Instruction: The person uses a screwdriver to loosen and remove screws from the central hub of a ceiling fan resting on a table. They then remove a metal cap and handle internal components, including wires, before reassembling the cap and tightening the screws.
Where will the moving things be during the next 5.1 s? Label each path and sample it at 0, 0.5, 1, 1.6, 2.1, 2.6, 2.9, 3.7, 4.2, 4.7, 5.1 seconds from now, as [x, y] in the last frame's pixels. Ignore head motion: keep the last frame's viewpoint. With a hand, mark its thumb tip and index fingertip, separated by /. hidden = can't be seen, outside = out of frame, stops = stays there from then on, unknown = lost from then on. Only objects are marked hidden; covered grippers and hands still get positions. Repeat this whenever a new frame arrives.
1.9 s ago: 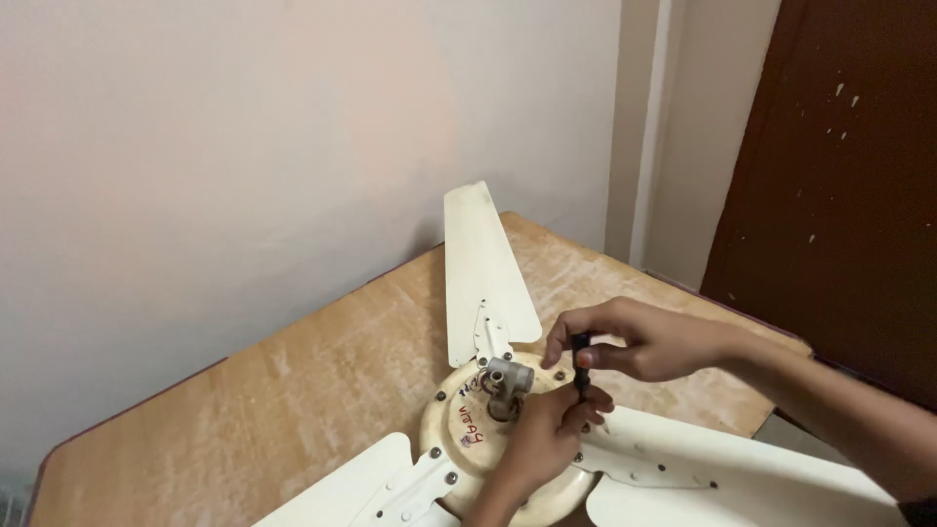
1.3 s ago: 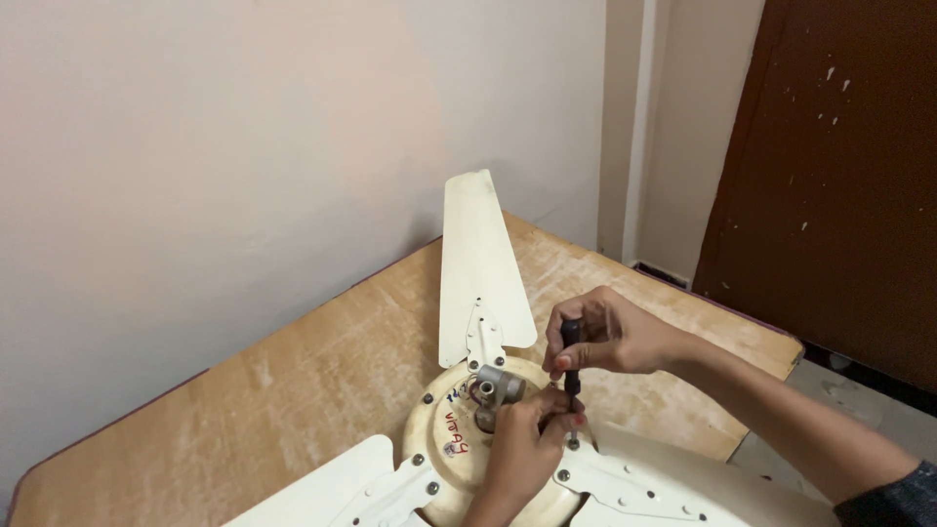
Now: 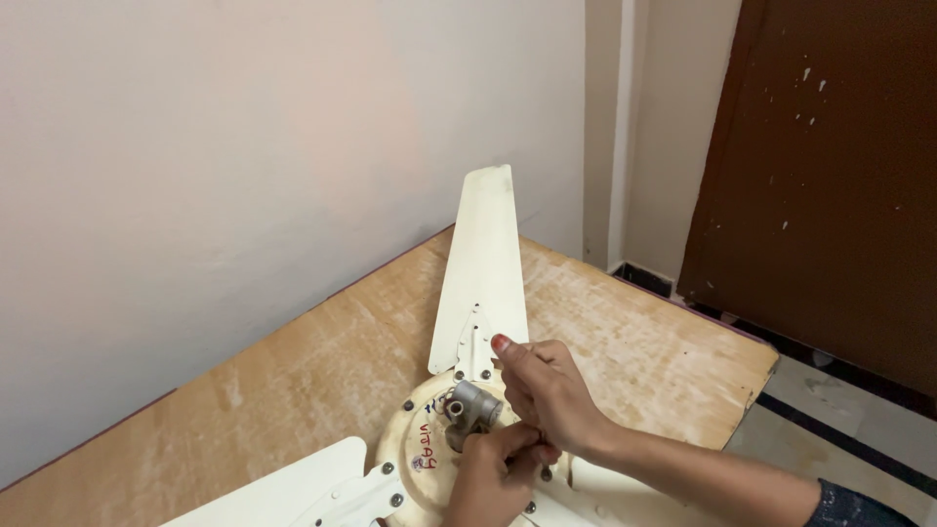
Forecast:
black-handled screwdriver: [544, 436] [543, 440] [543, 445] [550, 466] [515, 433] [530, 443] [539, 449] [527, 456] [538, 430] [539, 431] [549, 435]
left hand: [538, 447]/[546, 444] [549, 457]/[560, 459] [551, 467]/[546, 453] [548, 477]/[546, 467] [532, 468]/[532, 464] [543, 471]/[530, 461] [537, 466]/[541, 451] [537, 473]/[534, 464] [531, 465]/[528, 449] [540, 475]/[532, 452] [533, 467]/[533, 457]
right hand: [508, 337]/[539, 394] [493, 378]/[556, 403] [498, 351]/[543, 388] [524, 365]/[565, 416] [455, 402]/[476, 443] [488, 350]/[494, 400] [516, 344]/[519, 394] [471, 380]/[502, 429] [520, 327]/[529, 377] [523, 329]/[523, 377] [544, 325]/[529, 369]

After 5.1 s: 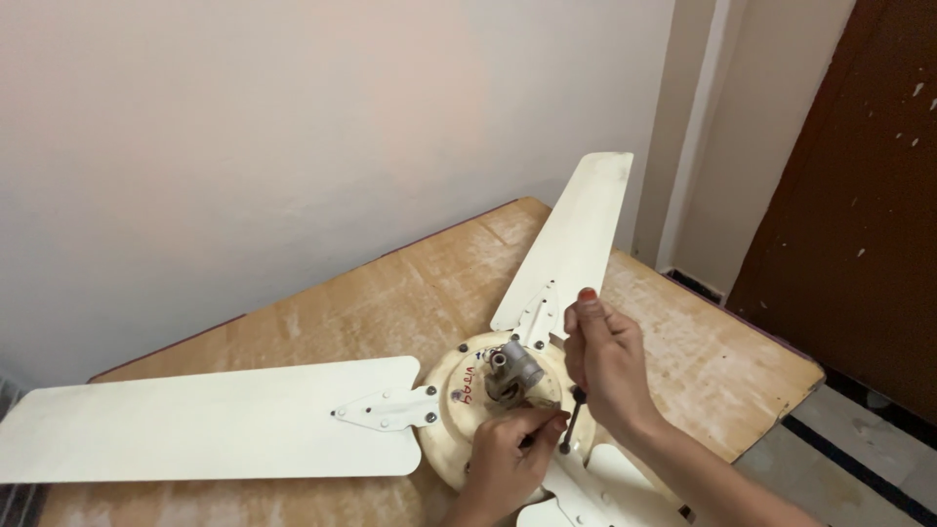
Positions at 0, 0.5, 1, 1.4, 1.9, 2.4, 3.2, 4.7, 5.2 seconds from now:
black-handled screwdriver: [580, 394] [578, 406] [579, 401] [565, 394] hidden hidden [558, 406] stops
left hand: [559, 423]/[559, 415] [555, 425]/[559, 416] [570, 443]/[563, 419] [559, 436]/[567, 427] [551, 437]/[564, 432] [554, 440]/[565, 432] [564, 432]/[561, 418] [564, 442]/[557, 438] [561, 440]/[561, 429]
right hand: [592, 294]/[571, 333] [597, 307]/[571, 343] [602, 305]/[571, 339] [553, 323]/[543, 368] [575, 337]/[560, 385] [543, 368]/[572, 396] [546, 326]/[554, 376] [557, 315]/[564, 379] [502, 361]/[561, 386]

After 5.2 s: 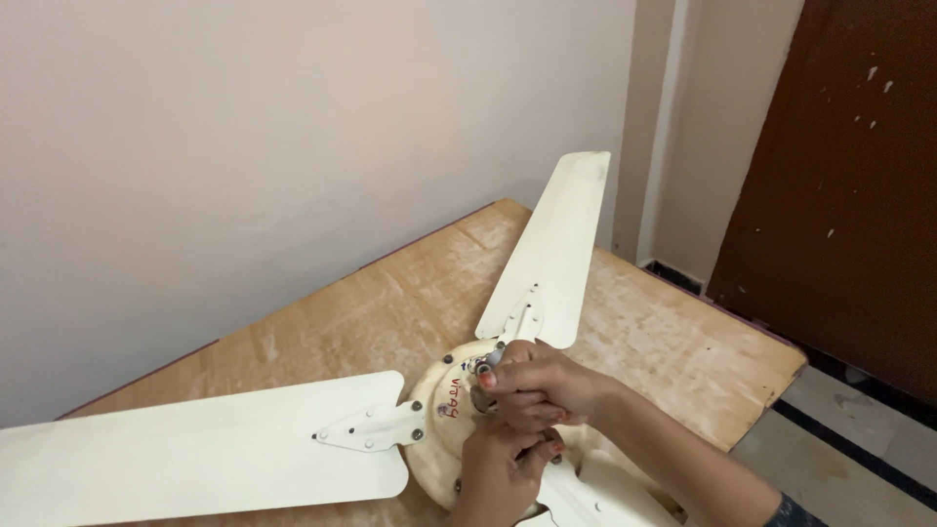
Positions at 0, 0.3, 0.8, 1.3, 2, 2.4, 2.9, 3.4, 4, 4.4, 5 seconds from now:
black-handled screwdriver: [552, 418] [551, 415] [549, 411] [562, 409] hidden hidden hidden [563, 408] [602, 329] [592, 321] [590, 322]
left hand: [555, 445]/[555, 434] [556, 443]/[556, 436] [549, 442]/[557, 446] [558, 438]/[557, 418] [564, 433]/[569, 430] [559, 436]/[565, 429] [558, 439]/[563, 441] [554, 435]/[568, 431] [580, 360]/[577, 347] [570, 368]/[578, 343] [566, 366]/[576, 356]
right hand: [490, 370]/[552, 391] [522, 345]/[554, 404] [493, 364]/[536, 404] [541, 314]/[580, 359] [548, 343]/[583, 385] [521, 351]/[572, 381] [540, 329]/[572, 384] [545, 337]/[547, 382] [595, 332]/[593, 317] [588, 328]/[590, 319] [576, 334]/[599, 328]

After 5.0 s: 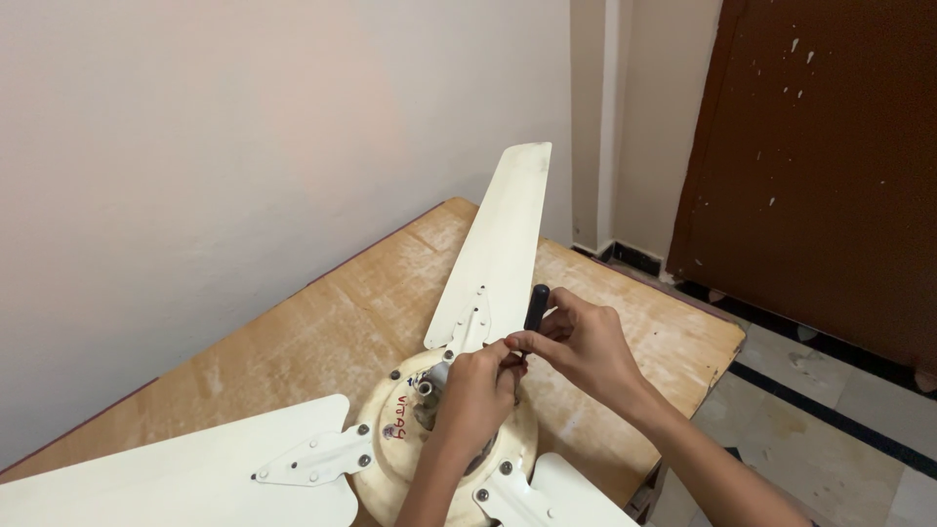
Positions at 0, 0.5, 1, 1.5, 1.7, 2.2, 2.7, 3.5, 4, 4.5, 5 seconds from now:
black-handled screwdriver: [531, 322] [532, 322] [528, 336] [522, 344] [520, 341] [493, 339] hidden hidden hidden hidden hidden
left hand: [512, 370]/[522, 357] [515, 373]/[519, 358] [503, 373]/[521, 370] [525, 376]/[524, 358] [523, 373]/[519, 359] [510, 363]/[525, 360] [516, 369]/[512, 368] [515, 387]/[526, 383] [516, 381]/[503, 339] [519, 378]/[514, 375] [507, 380]/[515, 375]
right hand: [517, 336]/[541, 328] [514, 341]/[546, 332] [513, 334]/[505, 314] [529, 334]/[507, 329] [538, 338]/[508, 331] [478, 315]/[482, 342] [485, 276]/[512, 324] [499, 315]/[538, 338] [471, 332]/[480, 368] [497, 291]/[494, 334] [514, 275]/[505, 315]

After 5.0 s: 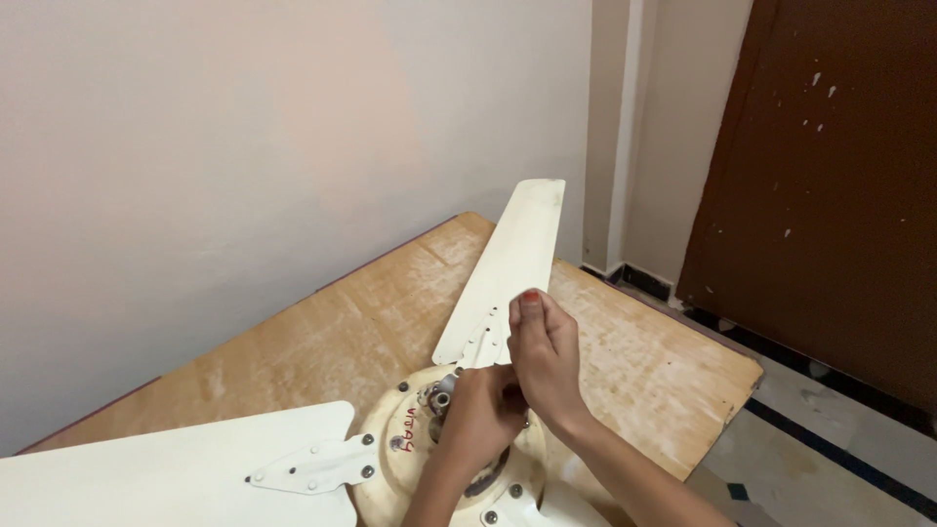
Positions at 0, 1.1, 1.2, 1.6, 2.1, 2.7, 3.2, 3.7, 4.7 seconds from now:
right hand: [532, 291]/[520, 331] [491, 296]/[468, 326] [492, 297]/[469, 326] [499, 286]/[480, 312] [488, 293]/[469, 328] [488, 298]/[494, 345] [506, 282]/[504, 328] [506, 281]/[498, 326] [495, 295]/[509, 350]

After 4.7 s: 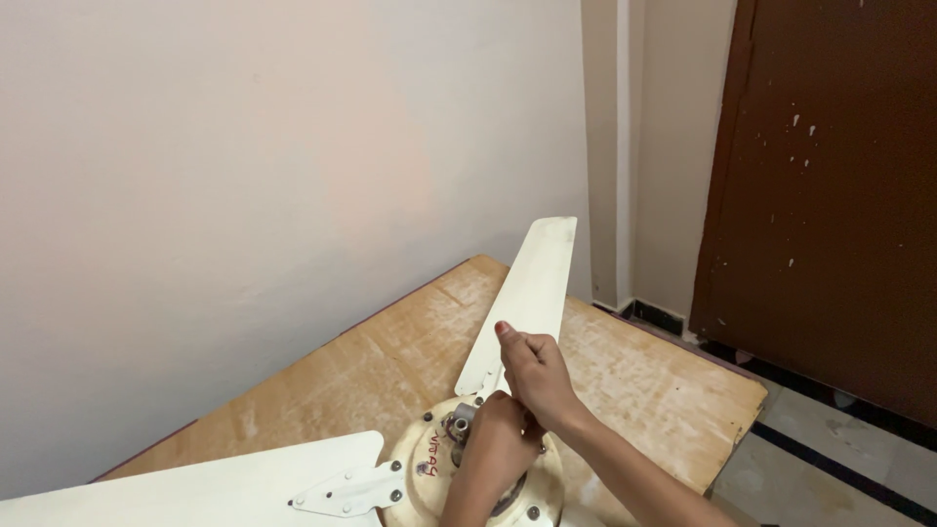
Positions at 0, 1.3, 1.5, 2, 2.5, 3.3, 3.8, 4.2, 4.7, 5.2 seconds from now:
black-handled screwdriver: hidden hidden hidden hidden hidden hidden hidden hidden [546, 431] [555, 403]
cream three-blade ceiling fan: [471, 474] [471, 474] [471, 474] [471, 474] [471, 474] [471, 474] [471, 474] [471, 474] [471, 474] [476, 494]
left hand: [536, 425]/[530, 425] [537, 423]/[525, 418] [534, 424]/[525, 424] [524, 424]/[531, 421] [536, 419]/[519, 406] [543, 423]/[536, 416] [538, 420]/[536, 431] [520, 437]/[533, 414] [454, 445]/[441, 419] [454, 444]/[450, 425]
right hand: [505, 325]/[519, 374] [518, 322]/[506, 352] [511, 326]/[502, 362] [497, 326]/[501, 367] [517, 317]/[504, 352] [522, 322]/[507, 354] [517, 333]/[527, 377] [519, 327]/[523, 373] [518, 333]/[525, 378] [537, 356]/[553, 394]

